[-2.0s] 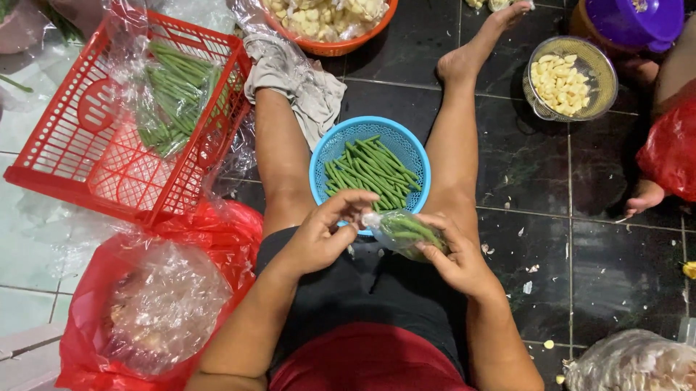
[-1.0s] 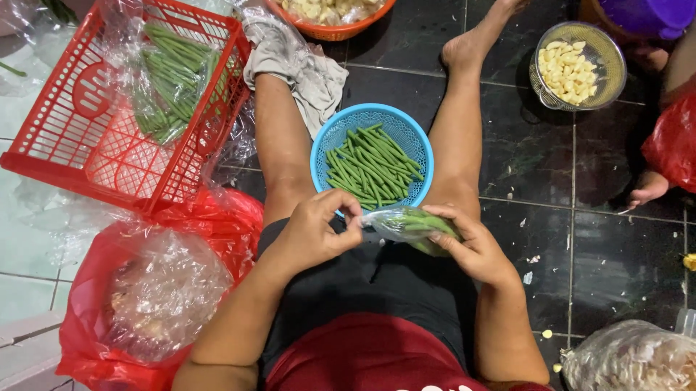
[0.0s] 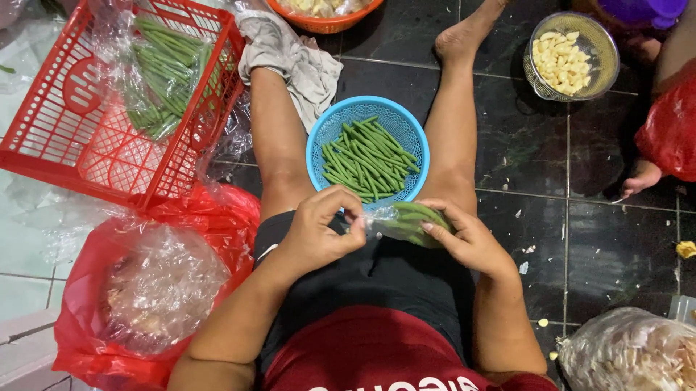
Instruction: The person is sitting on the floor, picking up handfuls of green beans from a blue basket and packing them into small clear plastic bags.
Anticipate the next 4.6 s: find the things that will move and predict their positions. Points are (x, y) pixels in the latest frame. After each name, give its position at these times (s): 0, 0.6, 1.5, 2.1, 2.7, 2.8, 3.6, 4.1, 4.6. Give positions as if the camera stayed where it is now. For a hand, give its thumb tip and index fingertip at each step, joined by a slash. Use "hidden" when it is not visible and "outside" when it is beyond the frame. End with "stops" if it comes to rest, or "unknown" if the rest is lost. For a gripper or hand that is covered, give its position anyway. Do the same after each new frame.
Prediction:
clear plastic bag of green beans: (409, 224) (413, 232) (419, 226) (399, 232) (380, 218) (380, 218) (384, 216) (380, 222) (389, 225)
left hand: (367, 220)/(362, 220) (359, 231)/(349, 231) (359, 225)/(351, 223) (348, 200)/(348, 200) (371, 213)/(367, 219) (372, 210)/(368, 222) (386, 220)/(375, 207) (371, 225)/(355, 171) (379, 230)/(384, 204)
right hand: (425, 229)/(416, 207) (433, 233)/(422, 213) (447, 223)/(433, 201) (421, 230)/(408, 210) (377, 224)/(379, 209) (379, 220)/(378, 212) (395, 206)/(390, 205) (379, 214)/(378, 209) (402, 210)/(397, 214)

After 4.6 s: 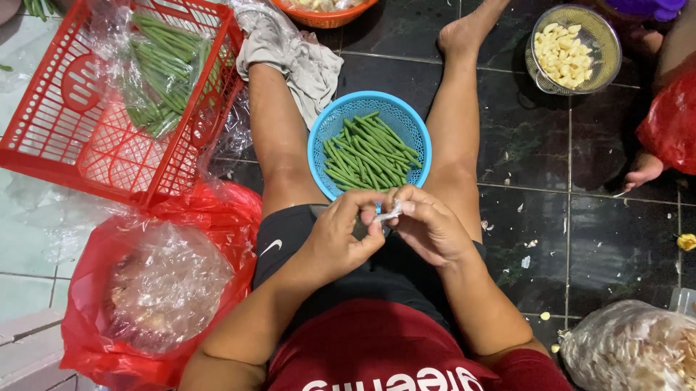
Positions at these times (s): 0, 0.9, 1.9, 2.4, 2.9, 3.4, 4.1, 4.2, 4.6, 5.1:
clear plastic bag of green beans: (388, 219) (389, 215) (387, 214) (391, 222) (389, 215) (381, 218) (372, 177) (375, 174) (442, 178) (465, 184)
left hand: (378, 224)/(383, 199) (383, 213)/(380, 211) (391, 220)/(383, 219) (382, 215)/(378, 215) (380, 208)/(378, 205) (378, 223)/(375, 209) (311, 154)/(337, 145) (314, 150)/(337, 138) (317, 164)/(318, 161) (356, 184)/(352, 182)
right hand: (401, 204)/(396, 208) (401, 204)/(400, 205) (387, 206)/(387, 200) (400, 215)/(397, 214) (401, 202)/(400, 180) (398, 203)/(393, 200) (441, 185)/(455, 163) (406, 207)/(414, 181) (517, 165)/(508, 156) (538, 173)/(530, 156)

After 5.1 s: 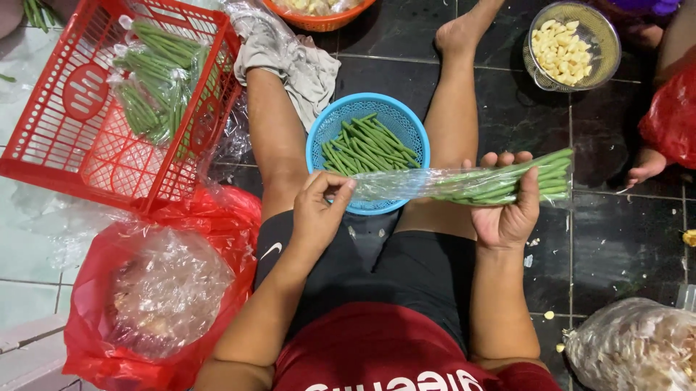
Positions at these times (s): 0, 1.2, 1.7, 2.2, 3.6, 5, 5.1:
clear plastic bag of green beans: (462, 182) (421, 124) (416, 118) (403, 118) (294, 171) outside outside
left hand: (354, 185)/(351, 182) (316, 173)/(320, 164) (315, 171)/(321, 166) (316, 173)/(321, 167) (261, 174)/(270, 170) (132, 90)/(121, 100) (143, 100)/(124, 112)
right hand: (535, 171)/(527, 154) (445, 99)/(464, 86) (446, 88)/(459, 84) (426, 92)/(435, 85) (382, 185)/(377, 155) (364, 200)/(373, 159) (364, 200)/(373, 159)

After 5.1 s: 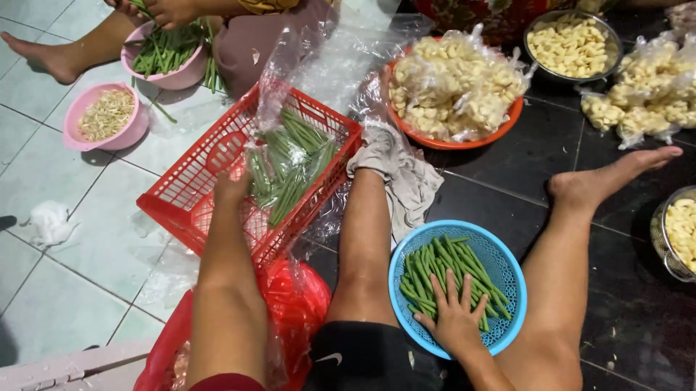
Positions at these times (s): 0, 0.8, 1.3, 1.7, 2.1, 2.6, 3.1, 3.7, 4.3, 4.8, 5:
clear plastic bag of green beans: (261, 174) (286, 159) (478, 355) outside outside outside outside outside outside outside outside
left hand: (248, 170)/(229, 174) (304, 180)/(287, 172) (420, 343)/(427, 318) (416, 370)/(426, 351) outside outside/(483, 378) outside (500, 383)/(530, 386) (431, 324)/(427, 307) (436, 324)/(431, 325) (449, 339)/(442, 336)
right hand: (413, 315)/(433, 275) (414, 296)/(435, 263) (495, 322)/(513, 300) (610, 358)/(606, 359) outside (480, 390)/(482, 380) (489, 388)/(496, 380) outside/(515, 352) (629, 389)/(636, 364) (648, 382)/(648, 372) (654, 383)/(645, 368)

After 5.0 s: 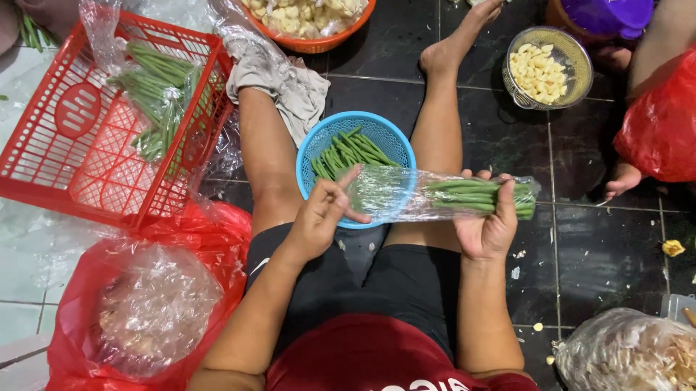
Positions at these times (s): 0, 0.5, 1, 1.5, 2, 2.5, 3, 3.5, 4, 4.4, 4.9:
clear plastic bag of green beans: (444, 195) (431, 173) (412, 151) (422, 139) (275, 163) (221, 106) (112, 50) hidden hidden hidden hidden
clear plastic bag of green beans: (144, 92) (144, 92) (144, 92) (144, 92) (144, 92) (144, 92) (144, 92) (163, 97) (309, 125) (421, 181) (416, 183)
left hand: (344, 201)/(339, 201) (300, 173)/(301, 169) (303, 179)/(308, 172) (315, 183)/(319, 176) (266, 166)/(269, 166) (229, 115)/(234, 112) (147, 87)/(140, 84) (156, 91)/(151, 90) (289, 112)/(273, 101) (368, 191)/(364, 183) (362, 206)/(367, 204)
right hand: (511, 183)/(504, 174) (474, 170)/(479, 171) (456, 129)/(443, 133) (484, 129)/(462, 128) (356, 188)/(382, 149) (342, 191)/(344, 159) (344, 193)/(345, 158) (346, 193)/(350, 159) (345, 192)/(375, 154) (428, 170)/(426, 161) (425, 170)/(416, 162)

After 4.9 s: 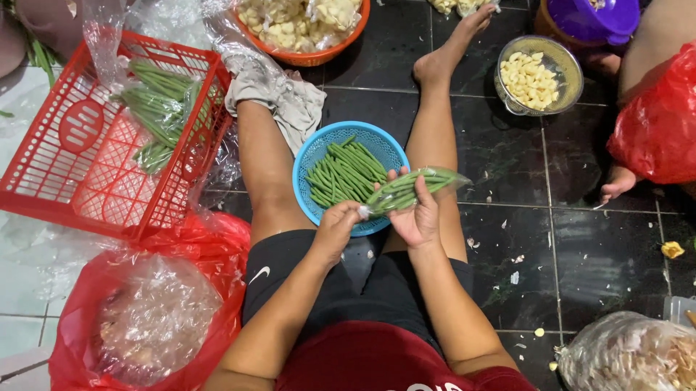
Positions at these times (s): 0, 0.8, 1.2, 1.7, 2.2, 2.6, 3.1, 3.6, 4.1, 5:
clear plastic bag of green beans: (411, 190) (423, 190) (427, 193) (422, 191) (413, 198) (417, 194) (404, 196) (400, 193) (411, 167) (381, 136)
left hand: (360, 213)/(365, 211) (358, 218)/(360, 220) (365, 229)/(366, 220) (329, 211)/(324, 208) (354, 227)/(358, 230) (338, 228)/(343, 216) (328, 201)/(333, 199) (315, 188)/(325, 185) (296, 188)/(298, 186) (300, 192)/(301, 187)
right hand: (419, 177)/(410, 170) (438, 177)/(422, 166) (439, 180)/(431, 168) (452, 173)/(448, 160) (439, 176)/(441, 161) (454, 174)/(454, 160) (486, 168)/(483, 154) (484, 169)/(474, 160) (468, 146)/(469, 146) (454, 108)/(434, 121)

